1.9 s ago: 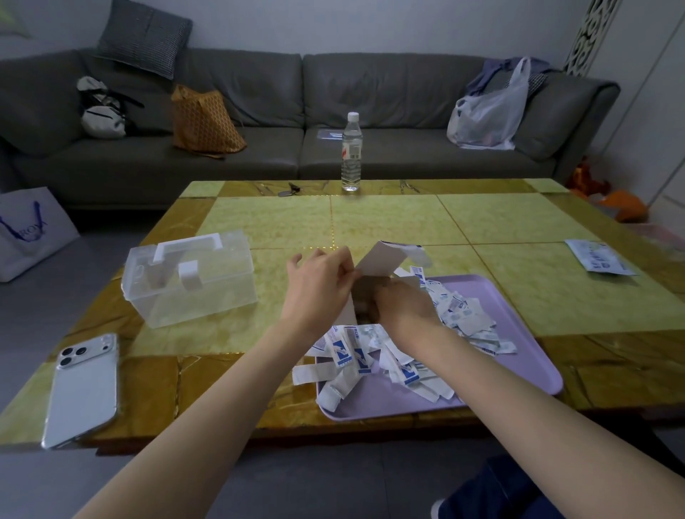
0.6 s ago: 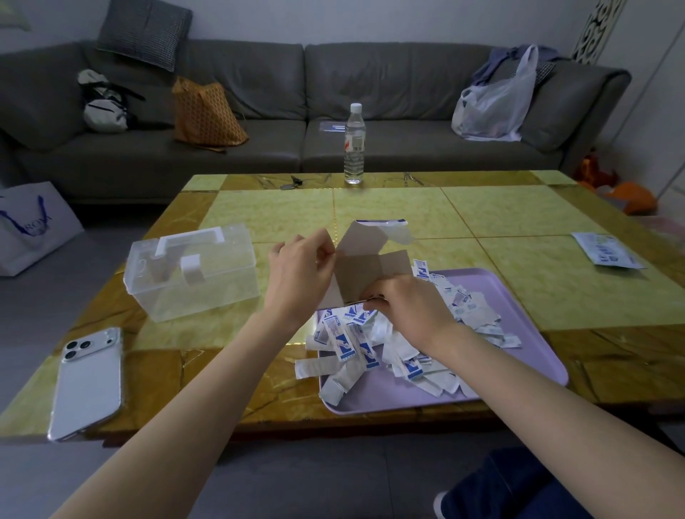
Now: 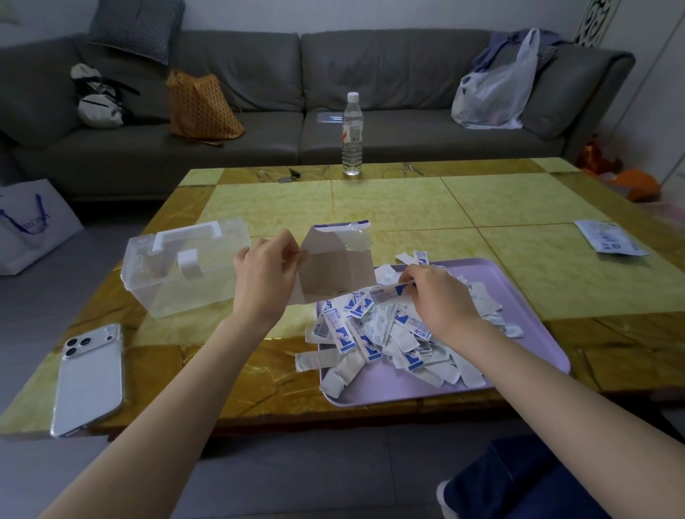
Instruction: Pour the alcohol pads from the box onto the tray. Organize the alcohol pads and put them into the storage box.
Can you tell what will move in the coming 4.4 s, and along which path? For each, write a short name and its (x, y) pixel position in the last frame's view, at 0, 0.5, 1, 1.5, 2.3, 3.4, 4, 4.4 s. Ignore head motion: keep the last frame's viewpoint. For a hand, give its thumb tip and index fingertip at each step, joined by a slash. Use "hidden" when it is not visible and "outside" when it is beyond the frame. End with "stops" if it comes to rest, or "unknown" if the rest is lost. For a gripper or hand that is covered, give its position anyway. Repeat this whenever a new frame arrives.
blue and white cardboard box: (334, 268) (351, 265) (331, 275) (279, 289) (278, 296) stops
left hand: (302, 250)/(295, 256) (317, 250)/(310, 255) (297, 257)/(290, 263) (244, 269)/(242, 280) (341, 354)/(323, 318) (330, 307)/(325, 295) (334, 304)/(324, 301) (320, 308)/(313, 304)
right hand: (417, 282)/(403, 275) (357, 300)/(341, 282) (352, 313)/(348, 312) (373, 295)/(377, 296) (344, 337)/(345, 321) (337, 323)/(352, 294) (350, 325)/(364, 298) (377, 289)/(377, 280)

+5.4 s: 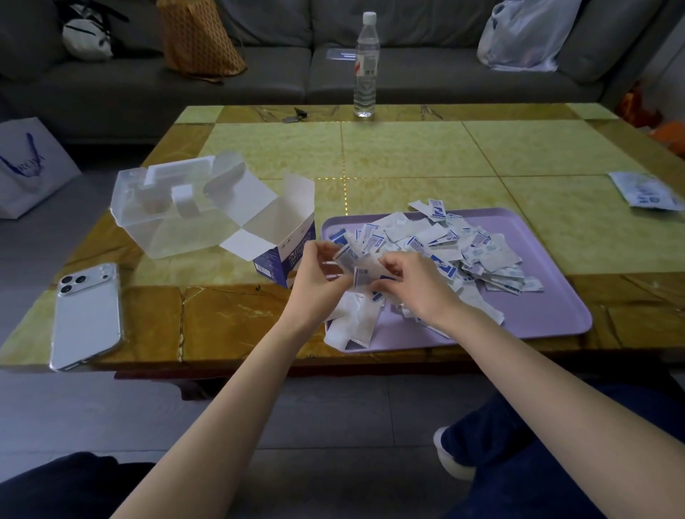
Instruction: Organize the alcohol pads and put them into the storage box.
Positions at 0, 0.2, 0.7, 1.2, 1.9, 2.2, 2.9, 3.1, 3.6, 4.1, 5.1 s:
clear plastic storage box: (177, 207) (177, 207) (177, 207) (177, 207) (177, 207) (177, 207) (177, 207) (177, 207) (176, 203) (166, 209) (192, 267)
stack of alcohol pads: (362, 268) (369, 290) (377, 296) (370, 302) (371, 302) (369, 287) (256, 297) (252, 278) (236, 215) (195, 203) (225, 224)
left hand: (354, 274)/(341, 250) (356, 274)/(348, 235) (362, 309)/(369, 289) (358, 305)/(358, 299) (352, 316)/(359, 290) (343, 300)/(357, 278) (191, 226)/(194, 208) (164, 212)/(163, 168) (179, 211)/(170, 192) (167, 229)/(165, 190) (210, 282)/(205, 237)
right hand: (367, 285)/(374, 283) (385, 292)/(376, 294) (382, 305)/(369, 284) (388, 318)/(367, 288) (388, 312)/(366, 286) (375, 294)/(366, 284) (272, 287)/(263, 283) (277, 268)/(259, 260) (236, 218)/(249, 236) (197, 220)/(176, 211) (224, 230)/(210, 235)

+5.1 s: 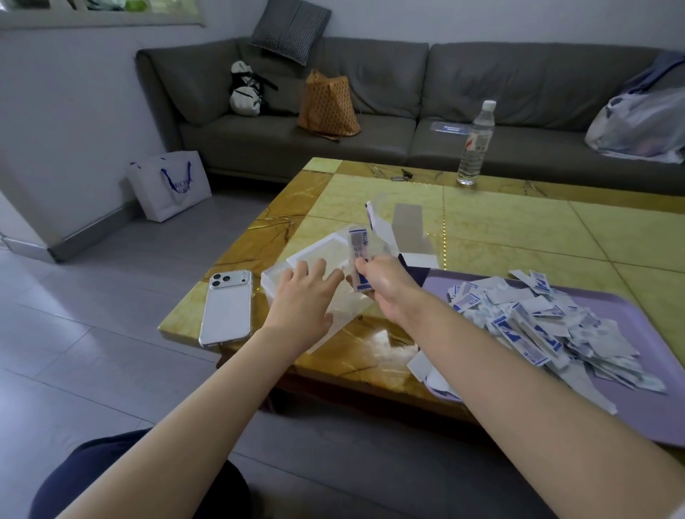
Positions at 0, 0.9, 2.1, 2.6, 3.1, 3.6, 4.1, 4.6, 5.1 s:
clear plastic storage box: (326, 287) (316, 293) (355, 292) (350, 297) (348, 291) (350, 290) (349, 297) (355, 292) (355, 292)
stack of alcohol pads: (361, 258) (345, 273) (407, 256) (340, 281) (327, 331) (328, 335) (329, 328) stops
left hand: (337, 302)/(342, 265) (255, 248)/(259, 214) (309, 286)/(310, 264) (314, 294)/(303, 268) (315, 295)/(303, 268) (315, 297)/(303, 269) (315, 291)/(308, 257) (467, 361)/(456, 329) (476, 372)/(461, 337)
right hand: (358, 263)/(349, 264) (355, 278)/(357, 292) (414, 263)/(415, 280) (358, 279)/(363, 288) (325, 316)/(333, 323) (329, 309)/(332, 321) (352, 249)/(347, 245) (518, 313)/(537, 293) (525, 332)/(536, 346)

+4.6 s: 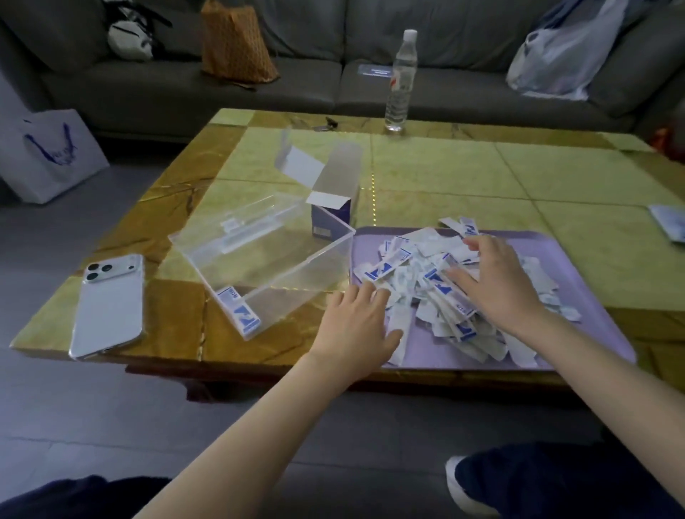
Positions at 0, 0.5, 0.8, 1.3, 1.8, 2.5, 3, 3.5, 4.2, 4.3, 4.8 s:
stack of alcohol pads: hidden hidden hidden hidden (432, 291) (404, 298) (390, 301) (400, 310) (386, 313) stops
left hand: (398, 325)/(386, 291) (410, 333)/(393, 297) (412, 332)/(394, 295) (414, 334)/(393, 296) (413, 334)/(393, 297) (385, 304)/(385, 300) (381, 313)/(381, 282) (376, 333)/(380, 302) (371, 310)/(372, 304) (367, 310)/(367, 305) (356, 312)/(367, 299)
right hand: (447, 265)/(465, 241) (455, 283)/(466, 296) (437, 276)/(452, 293) (432, 297)/(448, 291) (427, 306)/(441, 283) (402, 307)/(403, 295) (415, 303)/(392, 287) (409, 313)/(404, 283) (409, 315)/(393, 301) (411, 314)/(393, 298) (404, 310)/(388, 299)

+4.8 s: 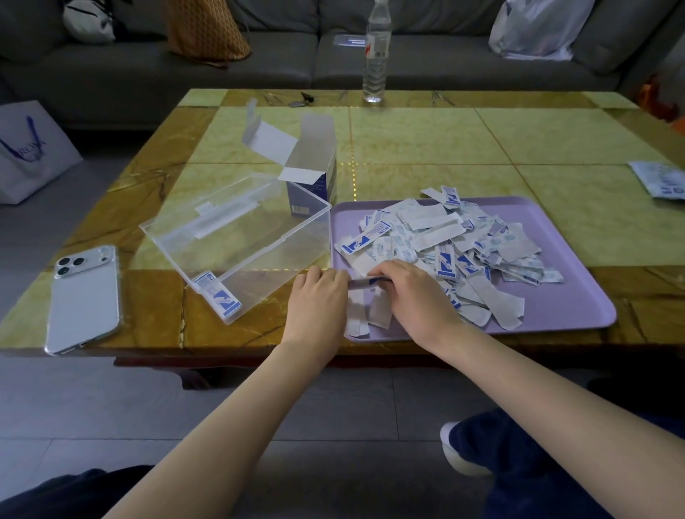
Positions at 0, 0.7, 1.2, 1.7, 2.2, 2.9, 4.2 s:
stack of alcohol pads: (366, 282) (306, 239) (222, 207) (216, 269) (219, 298) stops
left hand: (336, 288)/(346, 274) (278, 219)/(279, 223) (172, 208)/(173, 196) (189, 263)/(163, 233) (191, 262)/(158, 232) (195, 261)/(161, 232) (371, 300)/(366, 271)
right hand: (384, 283)/(368, 273) (332, 251)/(324, 249) (233, 199)/(232, 195) (222, 269)/(231, 262) (219, 281)/(224, 280) (225, 272)/(229, 279) (373, 270)/(393, 221)

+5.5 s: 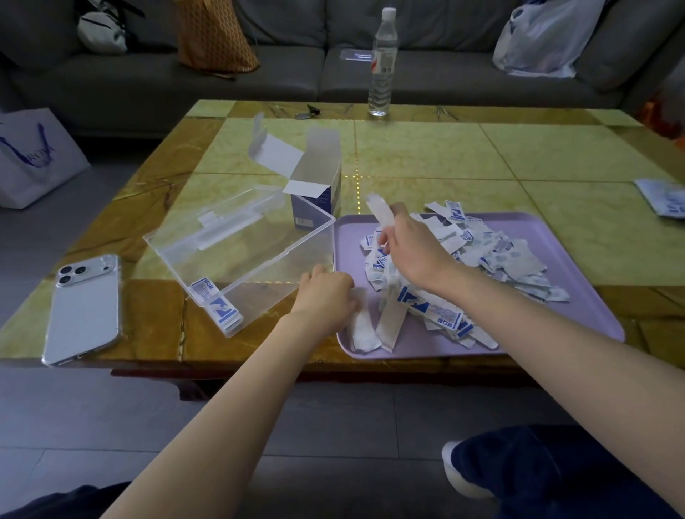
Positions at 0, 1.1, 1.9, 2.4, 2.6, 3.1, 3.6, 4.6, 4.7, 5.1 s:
stack of alcohol pads: (382, 217) (354, 294) (376, 294) (373, 302) (372, 303) (368, 304) (372, 298) (367, 306) (364, 299) (317, 242)
left hand: (353, 289)/(346, 290) (341, 291)/(342, 287) (357, 279)/(358, 279) (349, 318)/(355, 291) (352, 312)/(355, 290) (346, 296)/(355, 293) (341, 301)/(348, 294) (359, 307)/(360, 308) (355, 293)/(354, 297) (292, 222)/(299, 218)
right hand: (393, 227)/(382, 222) (371, 301)/(359, 293) (412, 297)/(393, 285) (391, 314)/(372, 290) (388, 304)/(374, 286) (396, 298)/(374, 287) (404, 309)/(379, 276) (391, 306)/(367, 297) (387, 302)/(366, 290) (330, 229)/(316, 220)

